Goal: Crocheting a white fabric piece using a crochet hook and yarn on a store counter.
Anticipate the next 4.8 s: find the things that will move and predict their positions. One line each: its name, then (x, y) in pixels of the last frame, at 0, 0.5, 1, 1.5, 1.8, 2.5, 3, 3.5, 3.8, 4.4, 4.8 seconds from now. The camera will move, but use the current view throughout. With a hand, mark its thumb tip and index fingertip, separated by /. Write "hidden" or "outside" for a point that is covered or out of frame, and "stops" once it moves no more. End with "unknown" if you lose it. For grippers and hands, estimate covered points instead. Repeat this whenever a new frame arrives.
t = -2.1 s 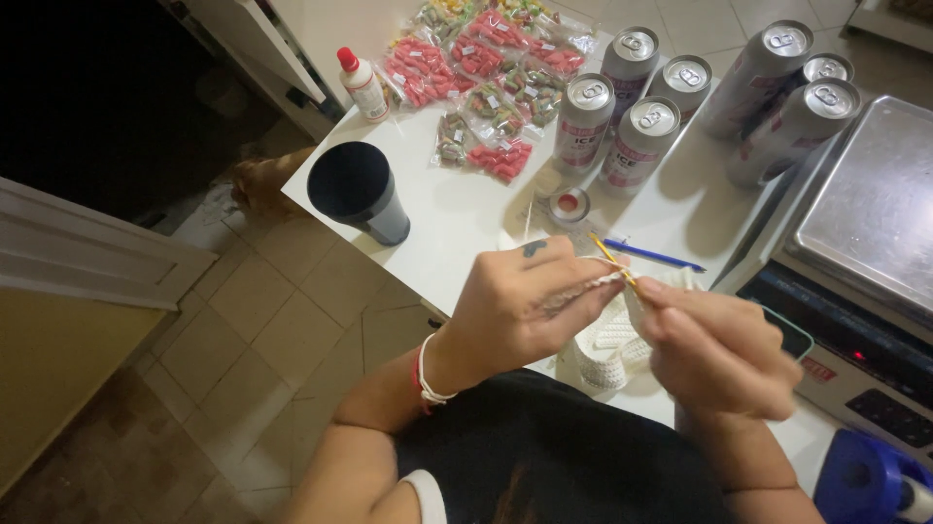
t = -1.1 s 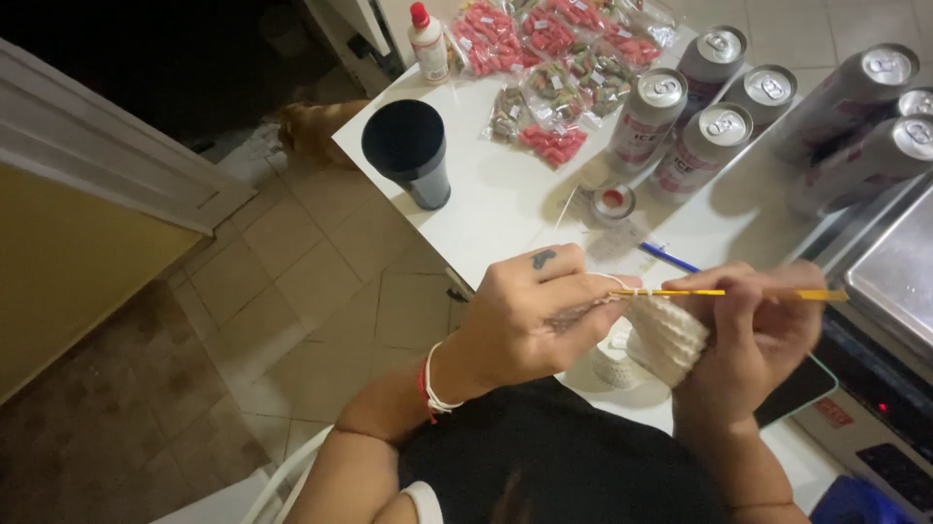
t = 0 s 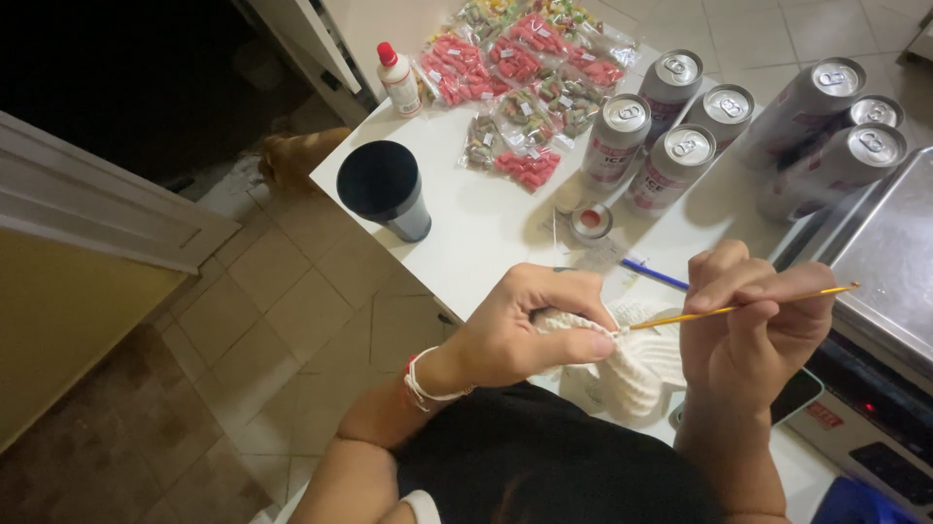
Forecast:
gold crochet hook: (736, 307) (671, 275) (699, 259) (701, 264) (693, 240) (706, 257) (712, 241) (763, 269) (760, 312) (755, 329) (759, 322)
white crocheted fabric strip: (624, 361) (607, 328) (613, 294) (620, 286) (604, 284) (615, 301) (631, 310) (647, 311) (648, 329) (640, 333) (638, 335)
left hand: (608, 344)/(614, 341) (605, 316)/(612, 301) (609, 253)/(613, 262) (615, 247)/(600, 264) (619, 244)/(614, 261) (523, 279)/(506, 273) (611, 312)/(607, 313) (622, 287)/(641, 268) (624, 299)/(650, 278) (632, 298)/(657, 292) (634, 301)/(638, 290)
right hand: (761, 309)/(745, 300) (693, 262)/(683, 274) (651, 268)/(640, 248) (663, 285)/(659, 268) (642, 241)/(619, 232) (654, 273)/(650, 280) (644, 252)/(645, 250) (696, 258)/(698, 268) (687, 298)/(688, 286) (686, 323)/(716, 318) (735, 306)/(710, 306)

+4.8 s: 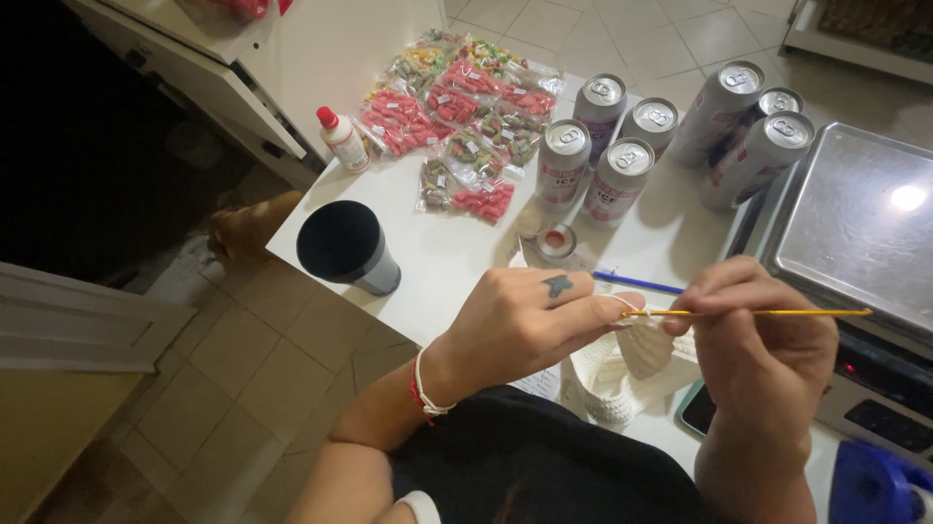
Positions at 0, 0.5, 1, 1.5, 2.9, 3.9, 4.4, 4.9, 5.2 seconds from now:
gold crochet hook: (746, 313) (777, 354) (695, 377) (725, 337) (721, 345) (751, 357) (745, 330) (765, 373) (763, 381)
white crocheted fabric strip: (637, 349) (642, 345) (652, 342) (664, 358) (658, 368) (613, 386) (639, 353) (635, 348) (633, 346)
left hand: (625, 316)/(627, 304) (637, 293)/(626, 298) (629, 294)/(628, 290) (648, 348)/(668, 303) (641, 359)/(666, 314) (611, 379)/(617, 374) (623, 340)/(639, 312) (622, 313)/(631, 295) (618, 311)/(629, 295)
right hand: (720, 302)/(697, 307) (743, 342)/(810, 355) (675, 402)/(722, 421) (710, 345)/(747, 343) (720, 365)/(761, 355) (748, 368)/(774, 350) (739, 326)/(760, 324) (745, 355)/(799, 379) (735, 371)/(790, 373)

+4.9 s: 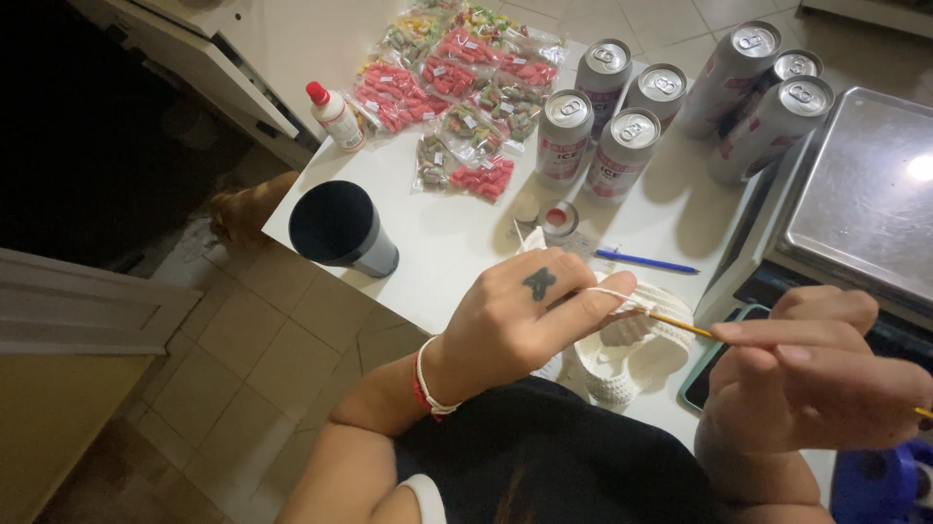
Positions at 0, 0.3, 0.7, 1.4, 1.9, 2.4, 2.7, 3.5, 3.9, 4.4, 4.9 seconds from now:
gold crochet hook: (773, 357) (771, 366) (690, 369) (773, 322) (725, 317) (721, 318) (766, 316) (706, 283) (737, 288) (776, 315) (656, 325)
white crocheted fabric strip: (634, 332) (632, 330) (639, 330) (645, 335) (638, 329) (651, 345) (653, 350) (643, 353) (657, 346) (662, 338) (637, 334)
left hand: (621, 295)/(630, 276) (617, 293)/(628, 276) (623, 301)/(618, 284) (633, 320)/(637, 299) (629, 290)/(621, 273) (643, 334)/(663, 288) (642, 347)/(649, 316) (635, 343)/(633, 320) (634, 327)/(626, 295) (638, 305)/(611, 293) (634, 315)/(634, 287)
right hand: (752, 338)/(809, 362) (741, 355)/(800, 357) (675, 380)/(713, 401) (767, 317)/(799, 316) (736, 323)/(750, 324) (716, 341)/(734, 325) (764, 325)/(792, 310) (714, 273)/(720, 275) (733, 280)/(731, 284) (765, 307)/(779, 304) (652, 349)/(660, 345)

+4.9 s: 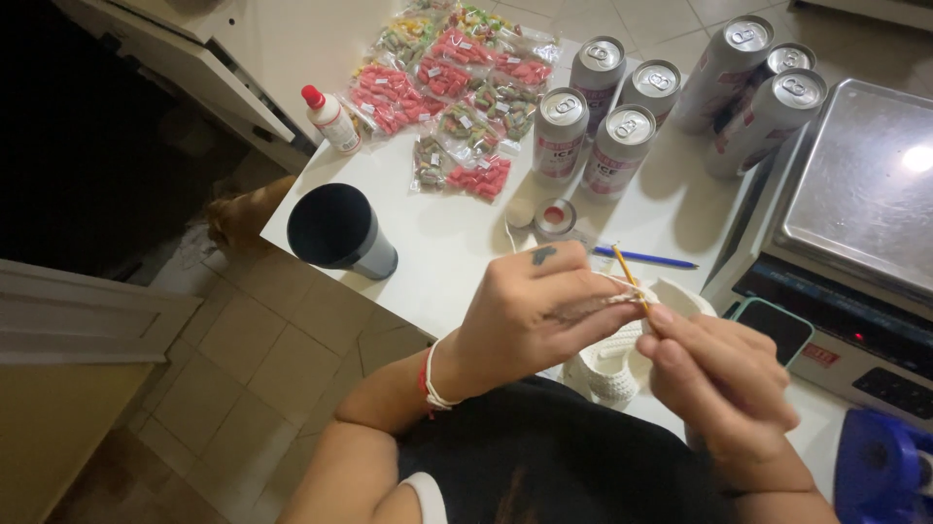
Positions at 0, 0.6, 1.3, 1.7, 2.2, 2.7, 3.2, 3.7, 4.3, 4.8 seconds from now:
gold crochet hook: (656, 320) (773, 292) (679, 336) (749, 311) (750, 303) (695, 283) (779, 287) (781, 334) (700, 320) (752, 281)
white crocheted fabric strip: (637, 329) (670, 336) (644, 327) (664, 342) (623, 364) (639, 345) (665, 337) (667, 333) (656, 337) (663, 332)
left hand: (634, 311)/(633, 283) (637, 322)/(641, 294) (644, 288)/(627, 282) (645, 334)/(657, 295) (619, 362)/(618, 357) (636, 336)/(642, 318) (642, 322)/(630, 297) (651, 302)/(617, 294) (645, 329)/(654, 286) (628, 317)/(637, 292)
right hand: (653, 344)/(660, 340) (779, 286)/(780, 287) (662, 336)/(691, 357) (744, 319)/(758, 304) (751, 308)/(752, 296) (707, 280)/(700, 281) (766, 270)/(780, 278) (761, 299)/(797, 324) (707, 339)/(723, 324) (768, 271)/(765, 274)

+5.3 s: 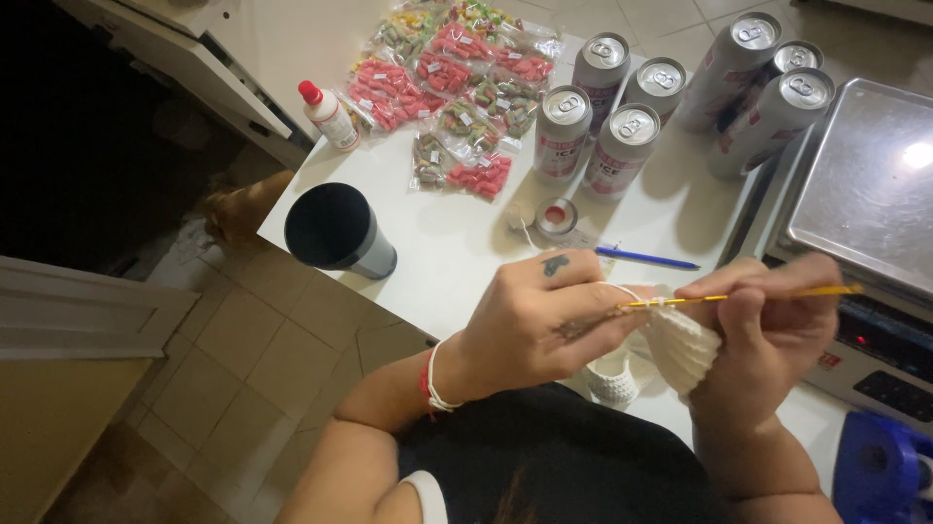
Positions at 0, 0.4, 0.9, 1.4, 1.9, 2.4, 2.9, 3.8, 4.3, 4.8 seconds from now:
gold crochet hook: (741, 297) (691, 327) (758, 296) (752, 301) (710, 289) (779, 309) (773, 337) (765, 297) (738, 277) (675, 322)
white crocheted fabric strip: (669, 342) (651, 341) (645, 346) (620, 362) (650, 342) (660, 338) (659, 334) (671, 343) (670, 352) (647, 336)
left hand: (637, 317)/(647, 293) (636, 311)/(651, 269) (631, 331)/(627, 325) (611, 353)/(615, 351) (631, 326)/(637, 298) (639, 305)/(614, 288) (638, 293)/(608, 290) (637, 326)/(644, 297) (635, 325)/(644, 302) (643, 294)/(639, 281)
right hand: (742, 291)/(754, 292) (674, 343)/(694, 334) (757, 303)/(771, 292) (757, 305)/(767, 295) (711, 286)/(716, 290) (773, 297)/(801, 300) (759, 302)/(790, 329) (771, 292)/(779, 293) (762, 261)/(749, 277) (668, 326)/(696, 347)

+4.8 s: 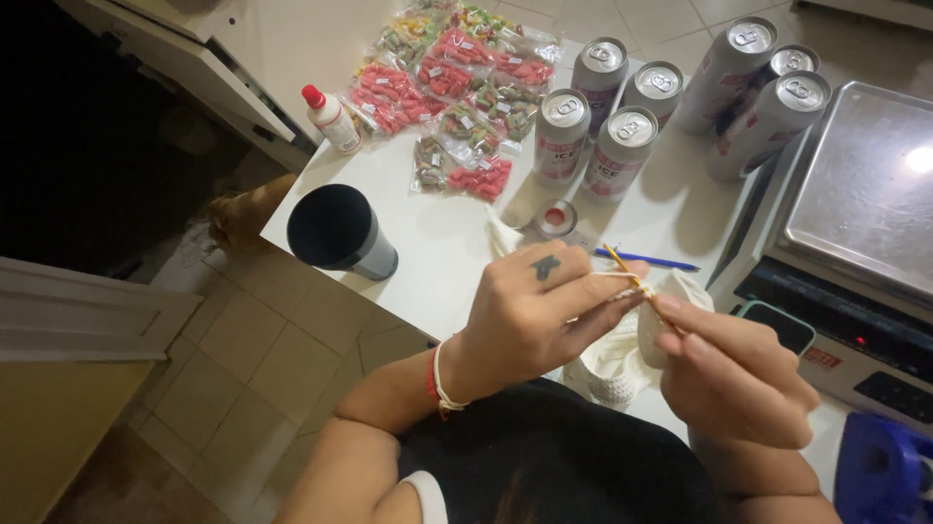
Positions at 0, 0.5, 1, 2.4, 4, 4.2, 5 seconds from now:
gold crochet hook: (671, 320) (753, 305) (743, 304) (773, 335) (712, 331) (666, 324) (750, 304)
white crocheted fabric strip: (641, 332) (660, 348) (624, 367) (655, 338) (651, 335) (637, 334) (624, 363)
left hand: (638, 291)/(633, 278) (635, 334)/(641, 311) (613, 352)/(613, 349) (639, 293)/(612, 286) (628, 285)/(609, 285) (630, 298)/(635, 274) (614, 347)/(616, 343)
right hand: (664, 324)/(691, 344) (761, 313)/(775, 298) (759, 302)/(762, 294) (759, 314)/(799, 322) (676, 310)/(674, 305) (665, 336)/(689, 344) (761, 308)/(766, 297)

